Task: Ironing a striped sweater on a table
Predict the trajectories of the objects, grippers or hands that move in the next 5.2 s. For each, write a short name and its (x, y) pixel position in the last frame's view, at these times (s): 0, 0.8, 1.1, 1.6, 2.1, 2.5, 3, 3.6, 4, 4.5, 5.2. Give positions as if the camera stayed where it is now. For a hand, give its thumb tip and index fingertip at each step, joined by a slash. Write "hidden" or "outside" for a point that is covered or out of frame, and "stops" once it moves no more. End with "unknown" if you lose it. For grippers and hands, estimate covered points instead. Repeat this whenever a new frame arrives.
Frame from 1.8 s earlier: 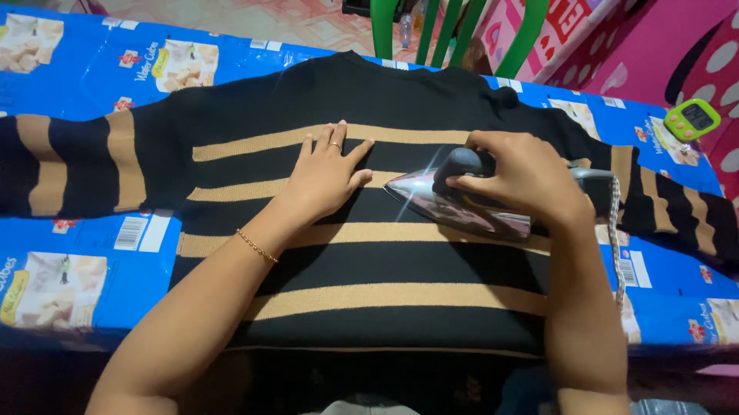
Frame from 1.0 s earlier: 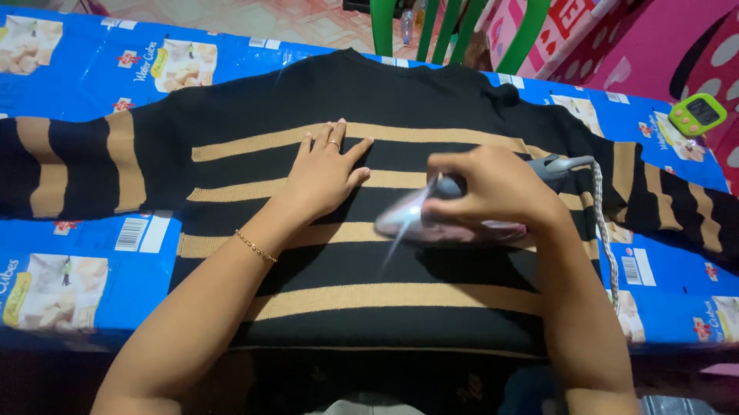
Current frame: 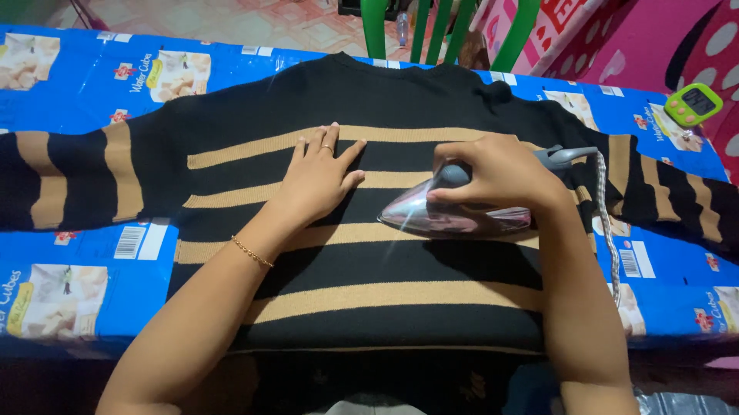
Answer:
gray and chrome clothes iron: (465, 205) (483, 172) (470, 146) (482, 163) (485, 163) (476, 152) (452, 145) (471, 162) (433, 128) (478, 171) (470, 164)
left hand: (362, 172)/(362, 144) (369, 176)/(357, 142) (366, 178)/(357, 140) (367, 179)/(358, 142) (369, 179)/(358, 141) (366, 179)/(357, 142) (367, 181)/(346, 141) (368, 181)/(348, 141) (367, 183)/(347, 142) (367, 180)/(349, 140) (393, 204)/(389, 146)
right hand: (431, 198)/(433, 165) (444, 145)/(462, 133) (448, 93)/(471, 85) (451, 142)/(465, 122) (453, 148)/(465, 124) (452, 121)/(468, 103) (430, 109)/(455, 90) (437, 141)/(450, 119) (409, 86)/(436, 64) (445, 169)/(446, 141) (432, 146)/(456, 127)

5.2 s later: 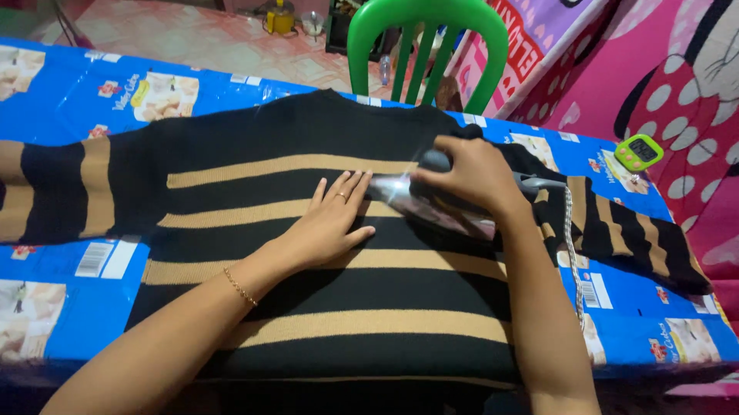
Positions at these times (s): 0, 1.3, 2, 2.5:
right hand: (411, 178)/(433, 161) (416, 180)/(441, 168) (425, 182)/(446, 168) (429, 155)/(451, 146)

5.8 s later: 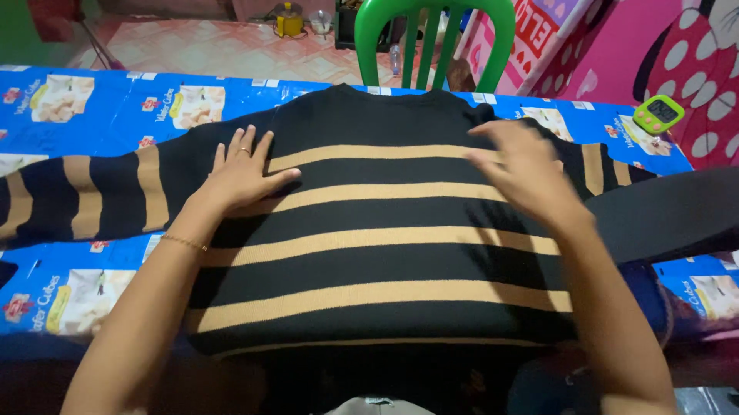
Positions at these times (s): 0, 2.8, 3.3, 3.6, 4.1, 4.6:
black and tan striped sweater: (379, 216) (409, 222) (430, 225) (435, 226) (440, 227) (443, 233)
left hand: (296, 169)/(268, 132) (280, 390)/(254, 382) outside outside/(457, 400) (342, 108)/(341, 89) (336, 91)/(336, 86)

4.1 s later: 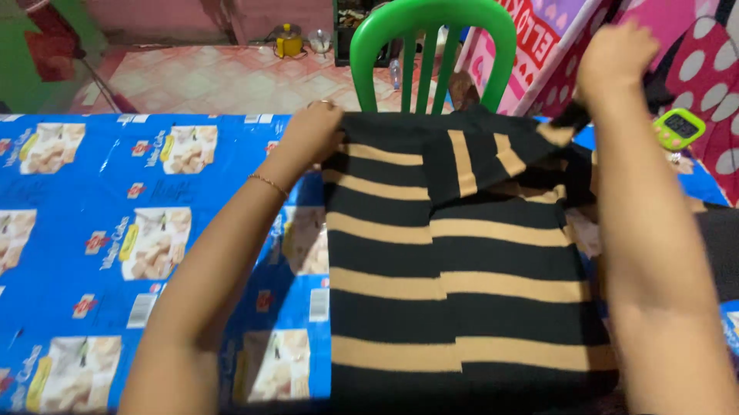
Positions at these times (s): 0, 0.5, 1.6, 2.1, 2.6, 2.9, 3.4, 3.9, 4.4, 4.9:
gray and chrome clothes iron: (718, 251) (718, 251) (718, 251) (718, 251) (688, 254) (504, 274) (388, 244) (394, 268) (401, 273) (394, 259)
left hand: (340, 137)/(338, 117) (333, 118)/(333, 113) (370, 181)/(363, 152) (351, 198)/(341, 164) (339, 191)/(334, 165) (336, 193)/(334, 166) (332, 200)/(333, 169) (334, 198)/(340, 172) (340, 208)/(341, 173) (341, 208)/(341, 172)
right hand: (607, 40)/(608, 49) (448, 135)/(448, 132) (337, 398)/(317, 344) outside (698, 256)/(718, 259) (486, 260)/(522, 248) (338, 231)/(377, 214) (359, 270)/(385, 240) (367, 275)/(395, 247) (358, 250)/(389, 228)

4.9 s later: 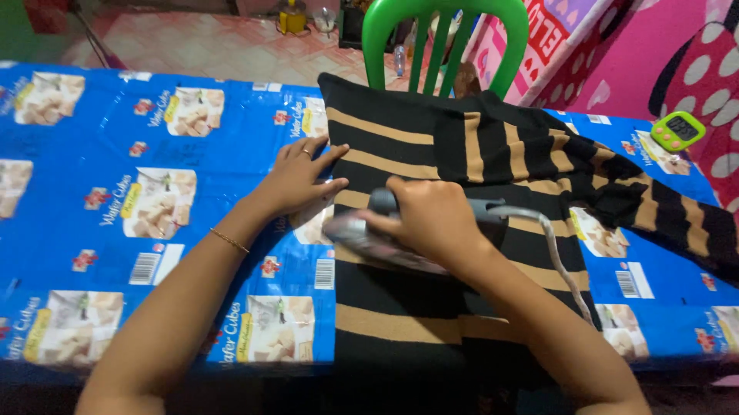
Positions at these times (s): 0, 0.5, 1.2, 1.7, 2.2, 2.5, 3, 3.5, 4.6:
left hand: (346, 182)/(348, 146) (345, 181)/(346, 144) (446, 328)/(462, 328) unknown
right hand: (366, 221)/(397, 202) (367, 213)/(391, 185) (372, 233)/(395, 216) (373, 226)/(388, 203) (378, 230)/(389, 206) (378, 233)/(389, 211) (369, 224)/(395, 212) (376, 236)/(396, 216) (379, 231)/(410, 207)

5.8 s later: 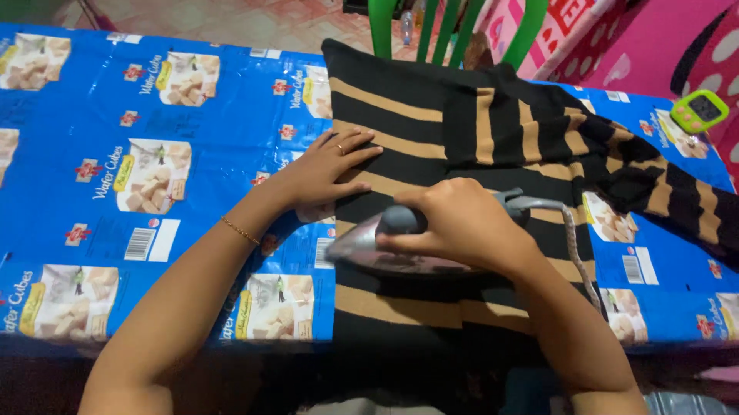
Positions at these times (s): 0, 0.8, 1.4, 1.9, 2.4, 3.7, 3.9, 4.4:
right hand: (386, 242)/(407, 216) (395, 255)/(407, 224) (403, 252)/(398, 218) (403, 246)/(399, 210) (409, 248)/(395, 208) (410, 248)/(390, 204) (410, 248)/(390, 204) (411, 247)/(388, 198)

